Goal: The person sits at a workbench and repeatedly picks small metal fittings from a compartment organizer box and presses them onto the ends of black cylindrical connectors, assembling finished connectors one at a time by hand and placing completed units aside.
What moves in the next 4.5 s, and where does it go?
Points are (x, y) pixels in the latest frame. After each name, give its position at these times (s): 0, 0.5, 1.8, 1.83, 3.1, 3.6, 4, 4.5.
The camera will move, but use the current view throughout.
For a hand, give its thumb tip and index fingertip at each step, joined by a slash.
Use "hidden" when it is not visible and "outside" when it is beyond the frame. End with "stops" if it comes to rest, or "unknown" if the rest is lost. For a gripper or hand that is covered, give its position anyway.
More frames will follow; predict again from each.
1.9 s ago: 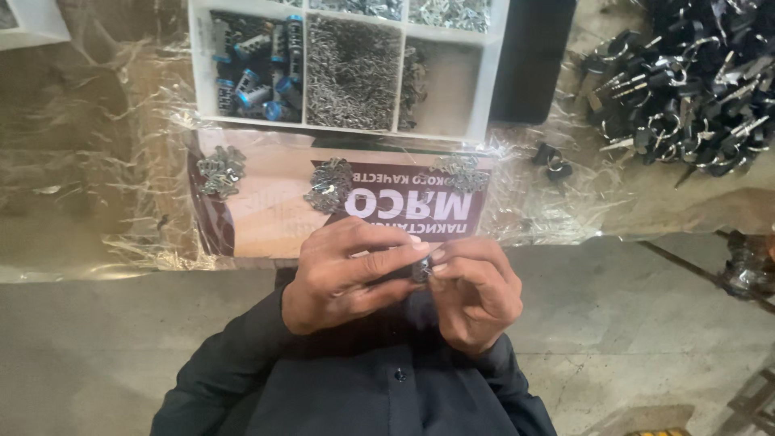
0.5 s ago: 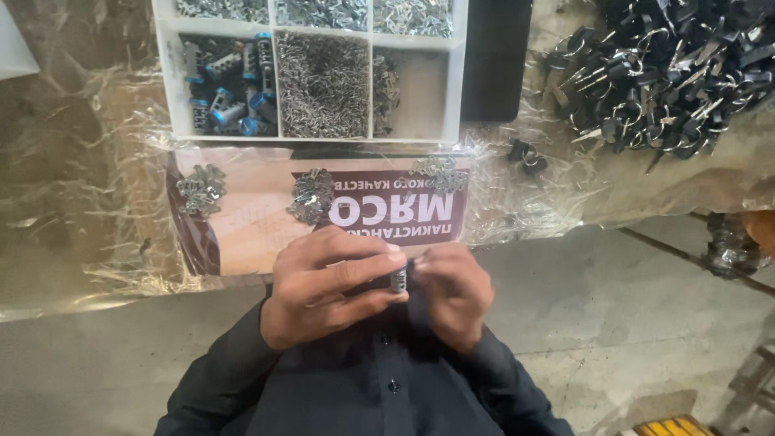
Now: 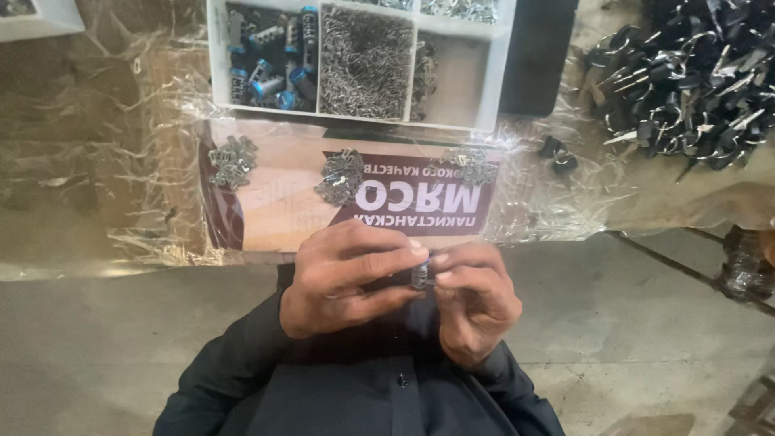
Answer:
metal lock cylinder with blue end: (420, 274) (411, 273) (342, 272) (348, 271) (402, 276) (392, 268) (413, 272) (413, 264)
left hand: (412, 293)/(418, 252) (405, 292)/(411, 254) (351, 291)/(333, 247) (357, 290)/(340, 247) (398, 289)/(399, 254) (397, 286)/(392, 245) (406, 292)/(410, 252) (409, 283)/(413, 243)
right hand: (436, 280)/(443, 277) (423, 280)/(429, 253) (405, 247)/(414, 239) (415, 252)/(423, 246) (415, 275)/(415, 249) (414, 259)/(418, 245) (432, 276)/(448, 275) (432, 261)/(439, 264)

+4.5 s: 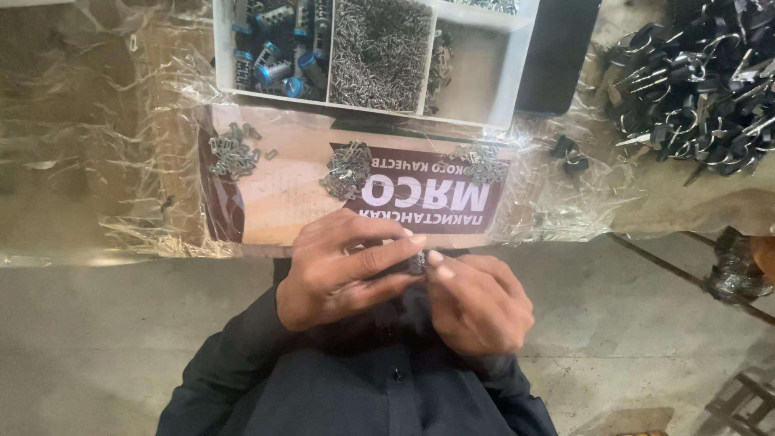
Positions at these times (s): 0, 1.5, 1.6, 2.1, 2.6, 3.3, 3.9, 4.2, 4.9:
metal lock cylinder with blue end: (418, 262) (439, 226) (442, 227) (429, 227) hidden hidden hidden hidden hidden
black-headed keys on a ring: (570, 155) (505, 236) (494, 233) (451, 224) hidden hidden hidden hidden hidden
black-headed keys on a ring: hidden hidden hidden hidden hidden hidden hidden outside (570, 117)
left hand: (413, 281)/(420, 241) (423, 236)/(440, 213) (426, 240)/(444, 215) (415, 244)/(426, 216) (367, 232)/(350, 211) (380, 216)/(369, 194) (389, 209)/(378, 185) (281, 79)/(281, 49) (268, 59)/(265, 23)
right hand: (437, 259)/(444, 262) (503, 239)/(522, 223) (487, 238)/(502, 223) (448, 229)/(454, 214) (497, 151)/(489, 130) outside outside outside (554, 138)/(569, 125)

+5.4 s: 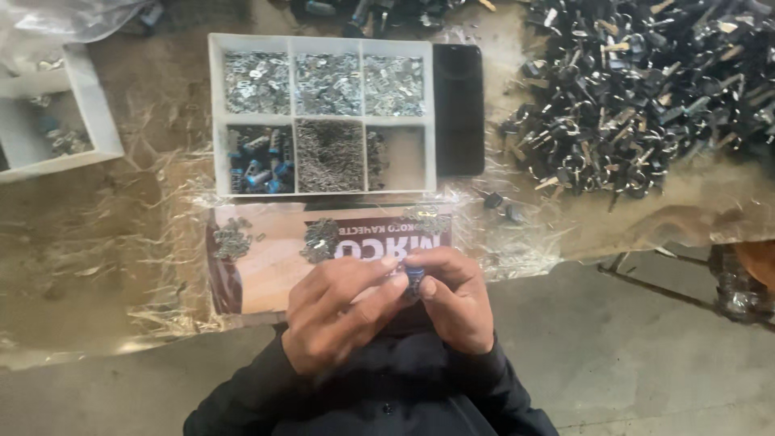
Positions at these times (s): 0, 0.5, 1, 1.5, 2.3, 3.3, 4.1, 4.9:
metal lock cylinder with blue end: (414, 279) (333, 184) (330, 167) (333, 171) (326, 159) (330, 167) stops
left hand: (398, 295)/(401, 277) (346, 201)/(331, 164) (338, 182)/(319, 146) (342, 182)/(325, 148) (334, 173)/(316, 135) (334, 181)/(324, 140) (338, 182)/(319, 142) (345, 184)/(321, 149)
right hand: (418, 282)/(410, 258) (363, 164)/(363, 142) (345, 162)/(349, 161) (353, 166)/(355, 161) (349, 163)/(348, 159) (349, 170)/(349, 162) (352, 171)/(353, 169) (354, 163)/(360, 170)

